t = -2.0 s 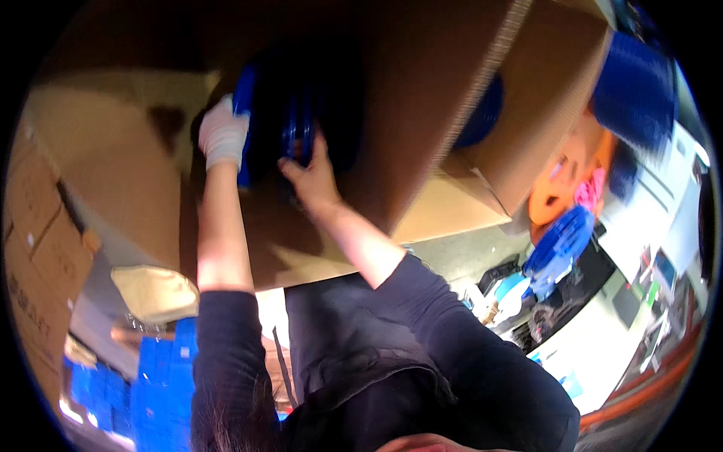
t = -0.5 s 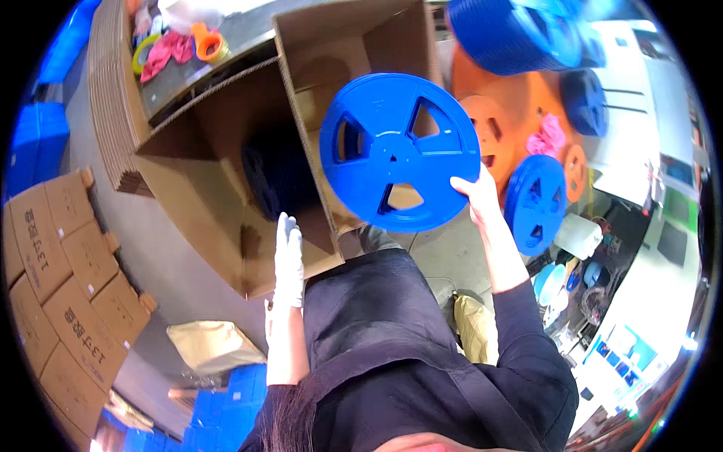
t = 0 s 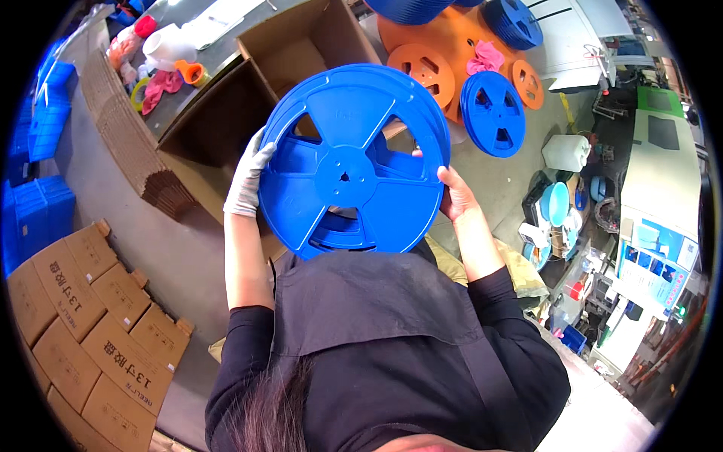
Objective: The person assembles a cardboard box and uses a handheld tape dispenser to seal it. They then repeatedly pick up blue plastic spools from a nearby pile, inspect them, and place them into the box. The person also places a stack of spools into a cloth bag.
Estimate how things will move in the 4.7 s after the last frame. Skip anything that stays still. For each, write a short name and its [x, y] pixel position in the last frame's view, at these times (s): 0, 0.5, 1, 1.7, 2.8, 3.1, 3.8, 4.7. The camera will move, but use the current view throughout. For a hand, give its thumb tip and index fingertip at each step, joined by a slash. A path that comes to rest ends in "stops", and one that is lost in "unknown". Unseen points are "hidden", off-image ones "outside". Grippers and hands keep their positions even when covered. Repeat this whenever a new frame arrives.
small stack of blue spools: [352, 164] [347, 163] [364, 129] [337, 114] [416, 122] [418, 107] [387, 106] [435, 129]
blue plastic spool: hidden hidden hidden [310, 122] [234, 165] [197, 187] [234, 162] [271, 166]
left hand: [272, 141]/[272, 127] [240, 132]/[253, 115] [217, 187]/[214, 174] [348, 133]/[324, 109] [210, 184]/[269, 134] [186, 230]/[218, 168] [268, 170]/[272, 145] [260, 196]/[308, 148]
right hand: [446, 166]/[418, 152] [462, 170]/[439, 177] [471, 130]/[451, 134] [392, 198]/[376, 170] [499, 130]/[484, 135] [514, 146]/[500, 152] [509, 146]/[454, 136] [506, 158]/[472, 146]

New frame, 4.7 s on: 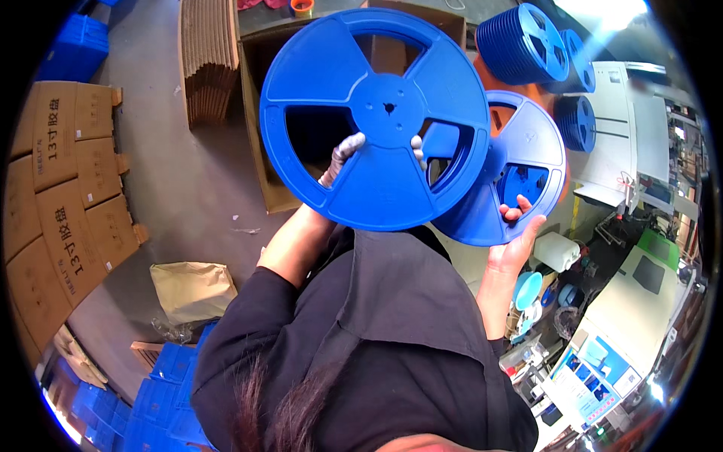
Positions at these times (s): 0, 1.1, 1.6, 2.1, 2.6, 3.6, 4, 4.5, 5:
small stack of blue spools: [503, 169] [522, 161] [480, 128] [400, 117] [402, 123] [286, 136] hidden hidden hidden
blue plastic spool: [376, 115] [322, 103] [364, 101] hidden hidden hidden hidden hidden hidden
left hand: [356, 132]/[409, 123] [304, 123]/[350, 98] [407, 139]/[412, 122] [390, 149]/[417, 141] [362, 138]/[416, 141] [297, 147]/[289, 139] [282, 145]/[278, 151] [334, 174]/[322, 174] [391, 176]/[369, 174]
right hand: [545, 218]/[522, 198] [563, 270]/[557, 229] [465, 225]/[463, 170] [358, 238]/[367, 184] [522, 203]/[525, 185] [458, 210]/[455, 202] [452, 236]/[449, 230] [476, 224]/[500, 210] [488, 224]/[495, 210]

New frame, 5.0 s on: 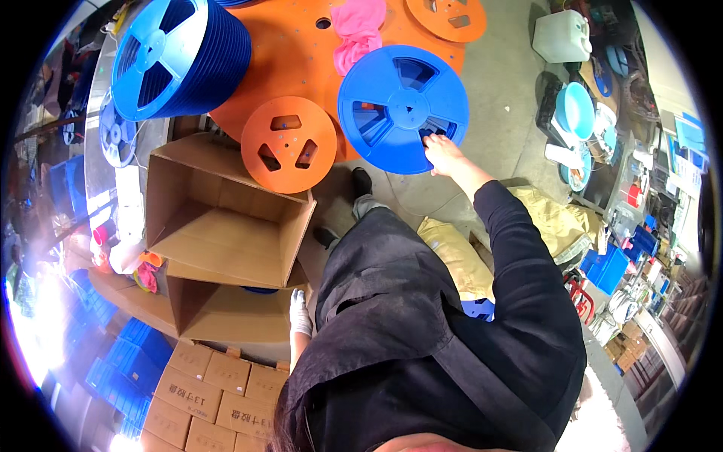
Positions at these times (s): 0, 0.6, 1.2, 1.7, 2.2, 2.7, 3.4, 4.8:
stack of flat blue spool discs: [404, 108] [408, 127] [399, 304] [436, 379] [354, 335] [319, 322] [339, 381] [376, 384]
tan woven sack: [397, 290] [397, 290] [397, 290] [397, 290] [397, 290] [400, 322] [400, 351] [389, 367]
left hand: [300, 290]/[298, 288] [287, 287]/[284, 282] [258, 271]/[255, 263] [343, 225]/[339, 215] [414, 308]/[407, 298] [425, 301]/[427, 295] [354, 379]/[351, 376] [420, 355]/[425, 354]
right hand: [436, 172]/[427, 148] [399, 185]/[400, 178] [368, 299]/[374, 294] [403, 369]/[401, 366] [346, 344]/[346, 342] [335, 341]/[330, 343] [339, 390]/[337, 388] [360, 386]/[356, 384]

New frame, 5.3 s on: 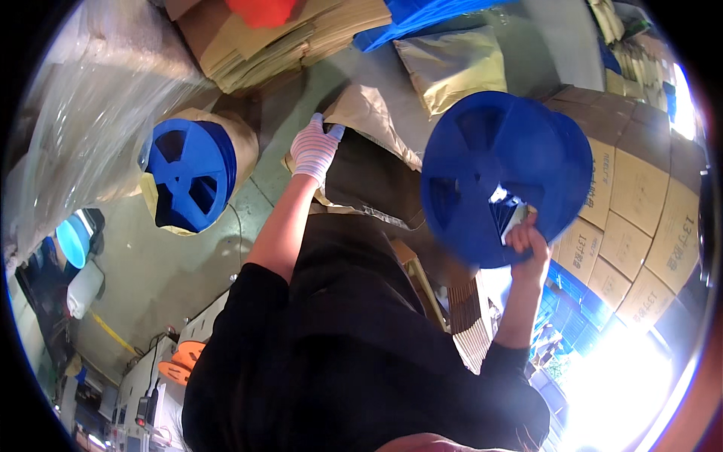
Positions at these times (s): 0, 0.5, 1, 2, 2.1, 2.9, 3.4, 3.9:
stack of flat blue spool discs: [503, 179] [401, 229] [467, 182] [413, 129] [406, 127] [406, 150] [440, 165] [405, 151]
tan woven sack: [371, 158] [381, 128] [356, 133] [397, 85] [389, 82] [327, 107] [370, 128] [344, 125]
left hand: [338, 124]/[321, 121] [349, 137]/[335, 131] [313, 136]/[311, 146] [364, 146]/[358, 155] [363, 150]/[366, 156] [337, 133]/[334, 133] [349, 133]/[340, 122] [337, 144]/[330, 139]
right hand: [532, 227]/[528, 217] [455, 225]/[449, 223] [440, 180]/[447, 184] [372, 136]/[385, 141] [364, 139]/[380, 142] [381, 194]/[383, 183] [410, 197]/[409, 189] [382, 191]/[386, 182]

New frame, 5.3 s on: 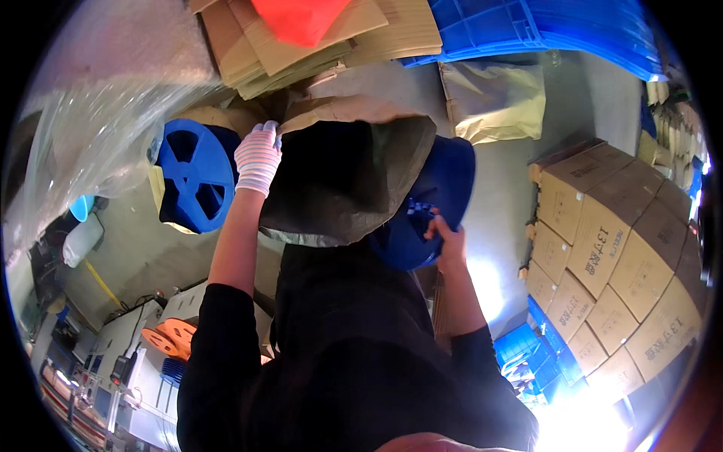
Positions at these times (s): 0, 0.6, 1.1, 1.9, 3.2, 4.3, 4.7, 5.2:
stack of flat blue spool discs: [429, 203] [361, 196] [331, 197] hidden [293, 137] hidden hidden hidden
tan woven sack: [345, 169] [326, 176] [332, 178] [309, 123] [278, 154] hidden hidden [320, 305]
left hand: [277, 139]/[273, 129] [309, 117]/[306, 121] [311, 129]/[315, 129] [282, 140]/[283, 133] [258, 166]/[232, 150] [315, 353]/[315, 348] [370, 297]/[367, 290] [309, 309]/[308, 303]
right hand: [434, 220]/[433, 215] [400, 295]/[402, 285] [341, 216]/[352, 216] [360, 156]/[377, 122] [356, 90]/[360, 67] [215, 296]/[207, 289] [258, 376]/[255, 372] [273, 395]/[271, 393]

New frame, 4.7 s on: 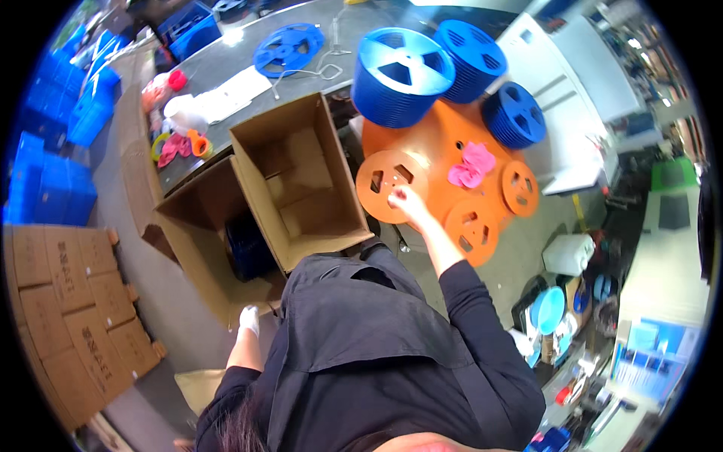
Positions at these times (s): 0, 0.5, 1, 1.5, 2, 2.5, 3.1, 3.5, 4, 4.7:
tall stack of blue spools: [401, 75] [399, 76] [409, 86] [414, 151] [335, 233] [349, 225] [355, 234] [364, 240] [371, 241] [390, 240]
blue plastic spool: hidden hidden hidden hidden hidden hidden [226, 253] [207, 275] [205, 261] [206, 266]
left hand: [257, 307]/[261, 308] [315, 351]/[317, 352] [331, 362]/[328, 361] [273, 322]/[270, 317] [237, 285]/[235, 276] [225, 266]/[222, 249] [243, 265]/[258, 236] [195, 303]/[230, 265] [192, 272]/[228, 241] [191, 274]/[229, 239]
right hand: [387, 200]/[391, 192] [374, 112]/[378, 103] [386, 125]/[390, 121] [428, 126]/[423, 131] [422, 277]/[398, 271] [434, 277]/[409, 268] [355, 279]/[341, 256] [384, 282]/[369, 263] [395, 283]/[379, 264] [436, 295]/[424, 276]

